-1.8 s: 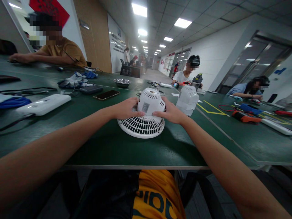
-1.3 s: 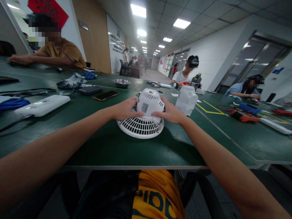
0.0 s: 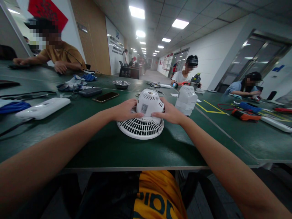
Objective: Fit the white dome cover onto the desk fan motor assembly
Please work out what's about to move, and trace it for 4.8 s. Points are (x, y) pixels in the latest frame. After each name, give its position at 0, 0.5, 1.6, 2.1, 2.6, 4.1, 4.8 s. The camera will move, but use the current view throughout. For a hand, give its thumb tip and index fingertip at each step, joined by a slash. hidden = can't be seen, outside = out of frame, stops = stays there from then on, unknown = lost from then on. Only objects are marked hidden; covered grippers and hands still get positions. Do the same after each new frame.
white vented dome cover: (150, 103) (150, 104) (150, 103) (150, 103) (150, 104) (150, 104) (151, 97)
round white fan grille with motor: (141, 125) (140, 124) (140, 123) (141, 124) (141, 124) (141, 123) (143, 113)
left hand: (144, 114)/(143, 105) (144, 115)/(143, 106) (144, 115)/(144, 104) (143, 115)/(143, 104) (144, 116)/(143, 104) (142, 114)/(142, 107) (143, 102)/(141, 99)
right hand: (152, 114)/(153, 100) (152, 115)/(153, 99) (152, 115)/(153, 99) (152, 115)/(153, 98) (152, 120)/(153, 99) (152, 119)/(154, 98) (151, 109)/(158, 93)

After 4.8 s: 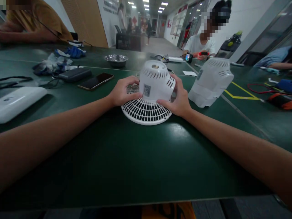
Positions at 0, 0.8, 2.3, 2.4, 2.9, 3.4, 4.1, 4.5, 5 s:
white vented dome cover: (156, 82) (157, 62) hidden (194, 61) (183, 69) stops
round white fan grille with motor: (146, 107) (146, 96) (162, 98) (158, 97) (140, 86) (141, 85) stops
tall white fan base housing: (210, 83) (210, 83) (210, 83) (210, 83) (210, 83) (205, 86) (182, 74) (201, 77) (217, 82)
left hand: (144, 93)/(142, 85) (140, 90)/(144, 83) (141, 85)/(139, 87) (138, 85)/(137, 87) (126, 82)/(125, 82) (125, 80)/(126, 81) stops

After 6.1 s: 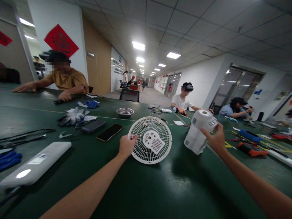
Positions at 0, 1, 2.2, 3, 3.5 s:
round white fan grille with motor: (150, 140) (154, 140) (150, 155) stops
left hand: (138, 135)/(138, 136) (140, 134)/(138, 135) (212, 190)/(209, 181) outside/(246, 213) outside
right hand: (200, 129)/(212, 122) (173, 142)/(165, 143) (161, 154)/(161, 141) stops

